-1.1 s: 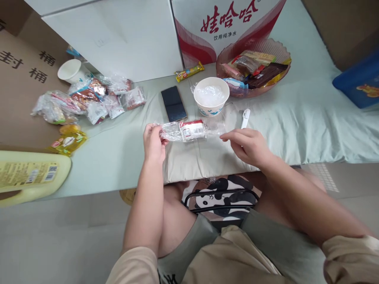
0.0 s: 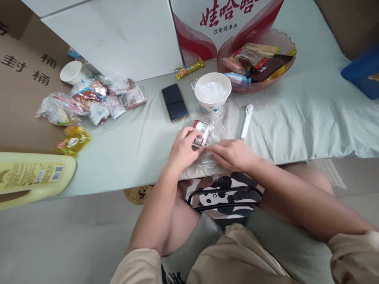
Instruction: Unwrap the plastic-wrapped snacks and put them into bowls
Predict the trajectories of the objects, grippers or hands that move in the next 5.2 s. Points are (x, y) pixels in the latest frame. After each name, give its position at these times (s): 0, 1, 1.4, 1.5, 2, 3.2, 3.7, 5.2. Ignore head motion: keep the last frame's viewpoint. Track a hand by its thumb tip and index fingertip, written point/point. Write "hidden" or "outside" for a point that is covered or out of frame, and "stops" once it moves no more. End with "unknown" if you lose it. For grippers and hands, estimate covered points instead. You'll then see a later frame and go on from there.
red and white snack packet: (201, 133) (201, 138) (199, 139) (198, 140) (203, 143) (204, 137) (256, 43) (256, 43)
clear plastic wrap: (210, 138) (207, 147) (195, 142) (190, 140) (212, 141) (203, 139) (202, 144) (204, 146)
left hand: (203, 147)/(202, 140) (208, 145)/(203, 140) (178, 134)/(174, 137) (168, 137)/(164, 137) (195, 139)/(193, 136) (187, 150)/(177, 153) (181, 171)/(175, 170) (194, 136)/(197, 135)
right hand: (211, 154)/(210, 154) (212, 153)/(206, 131) (217, 148)/(209, 130) (222, 148)/(212, 127) (226, 134)/(226, 125) (234, 143)/(227, 145) (244, 156)/(230, 153) (262, 68)/(251, 55)

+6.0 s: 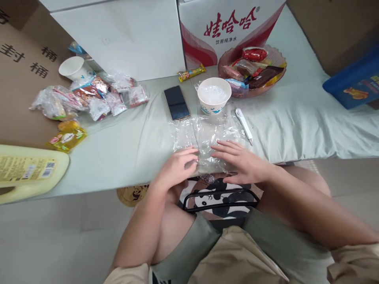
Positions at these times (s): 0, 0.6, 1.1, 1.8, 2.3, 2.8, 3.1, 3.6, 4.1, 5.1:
clear plastic wrap: (204, 142) (206, 133) (201, 139) (218, 166) (208, 136) (211, 135) (211, 147) (211, 141) (216, 144) (217, 137)
left hand: (194, 165)/(200, 162) (173, 145)/(173, 144) (168, 136)/(168, 141) (199, 143)/(197, 132) (207, 138)/(204, 138) (195, 133)/(194, 134) (196, 135)/(192, 139) (204, 140)/(201, 133) (196, 131)/(197, 137) (214, 143)/(212, 138)
right hand: (222, 174)/(209, 155) (240, 122)/(238, 126) (233, 130)/(232, 121) (220, 153)/(213, 134) (216, 134)/(215, 130) (227, 126)/(225, 127) (230, 124)/(227, 125) (218, 133)/(218, 122) (228, 133)/(225, 133) (211, 145)/(217, 138)

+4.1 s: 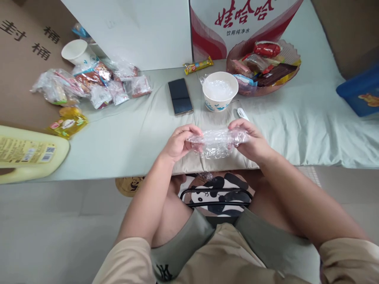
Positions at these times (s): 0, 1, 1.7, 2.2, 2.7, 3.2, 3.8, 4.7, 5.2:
clear plastic wrap: (217, 142) (218, 135) (218, 106) (218, 89) stops
white utility knife: (243, 115) (243, 115) (243, 115) (243, 115) (243, 115) (243, 115) (243, 115) (259, 117) (232, 122)
brown snack packet: (140, 86) (140, 86) (140, 86) (140, 86) (141, 87) (146, 95) (203, 133) (202, 123) (200, 120)
clear plastic wrap: (140, 86) (140, 86) (140, 86) (140, 86) (141, 87) (146, 95) (203, 131) (204, 123) (202, 121)
left hand: (198, 128)/(198, 134) (215, 141)/(213, 136) (204, 132)/(204, 134) (201, 134)/(201, 138) (200, 132)/(198, 135) (197, 141)/(198, 142) (203, 125)/(203, 120) (213, 135)/(198, 119) (213, 130)/(188, 120)
right hand: (230, 132)/(227, 132) (212, 143)/(219, 137) unknown

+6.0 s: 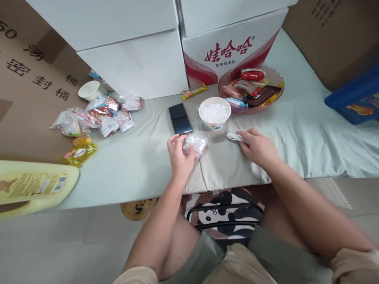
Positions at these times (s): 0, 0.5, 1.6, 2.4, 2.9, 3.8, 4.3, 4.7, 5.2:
white utility knife: (238, 138) (254, 140) stops
brown snack packet: (195, 147) (204, 154) (209, 152) (213, 161) (248, 138) (280, 73) stops
clear plastic wrap: (196, 147) (203, 151) (205, 152) (201, 164) (199, 168) (196, 170) (198, 169) (200, 165) (195, 171)
left hand: (194, 147)/(189, 140) (197, 144)/(195, 148) (187, 152)/(190, 149) (199, 151)/(194, 157) (180, 141)/(178, 146) (188, 142)/(186, 150) (191, 154)/(186, 151) (185, 153)/(176, 161) (172, 140)/(175, 152)
right hand: (241, 141)/(236, 134) (214, 162)/(208, 150) (226, 156)/(222, 158) (220, 166)/(211, 150) (236, 141)/(237, 132) (245, 105)/(242, 106) (220, 162)/(210, 154) (235, 146)/(230, 137) (224, 173)/(208, 160)

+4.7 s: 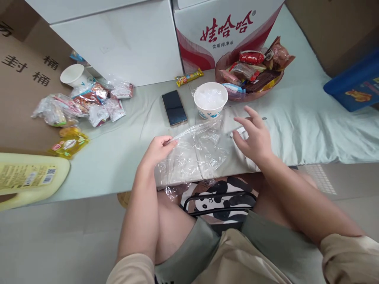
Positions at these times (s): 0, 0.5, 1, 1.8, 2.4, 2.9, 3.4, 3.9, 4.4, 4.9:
clear plastic wrap: (194, 154) (189, 160) (189, 159) (202, 151) (201, 154) (198, 166) (206, 167) (204, 142) (204, 150) (205, 146)
left hand: (179, 142)/(170, 150) (166, 129)/(169, 142) (168, 132)/(169, 146) (187, 154)/(188, 150) (180, 156)/(179, 157) (177, 139)/(174, 140) (186, 136)/(192, 135) (198, 139)/(199, 134) (193, 138)/(190, 140) (199, 145)/(197, 136)
right hand: (231, 135)/(226, 125) (219, 163)/(203, 150) (218, 158)/(210, 148) (226, 148)/(215, 141) (223, 149)/(225, 151) (231, 160)/(228, 154) (208, 168)/(215, 168) (214, 136)/(209, 128) (216, 138)/(216, 124) (213, 138)/(212, 141)

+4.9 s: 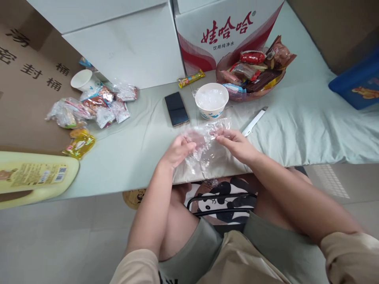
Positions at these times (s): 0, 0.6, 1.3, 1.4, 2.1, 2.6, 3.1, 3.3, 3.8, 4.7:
white utility knife: (255, 121) (255, 121) (255, 121) (255, 121) (255, 121) (255, 121) (255, 121) (255, 121) (255, 121) (221, 132)
clear plastic wrap: (206, 146) (204, 151) (209, 141) (208, 145) (210, 98) hidden hidden hidden (211, 97) (211, 97)
plastic-wrapped dark red snack: (126, 92) (126, 92) (126, 92) (126, 92) (126, 92) (126, 92) (127, 95) (129, 88) (202, 152) (196, 127)
left hand: (200, 145)/(198, 136) (187, 137)/(191, 143) (207, 146)/(207, 141) (208, 148)/(208, 142) (193, 136)/(193, 138) (192, 138)/(192, 142) (184, 139)/(183, 144) (184, 138)/(185, 139) (204, 147)/(213, 144) (205, 137)/(192, 123)
right hand: (214, 138)/(213, 141) (220, 139)/(218, 141) (213, 146)/(213, 134) (212, 149)/(213, 140) (195, 108)/(196, 104) (166, 102)/(164, 100) (142, 110)/(134, 104) (145, 105)/(135, 97) (224, 158)/(220, 164) (228, 145)/(218, 142)

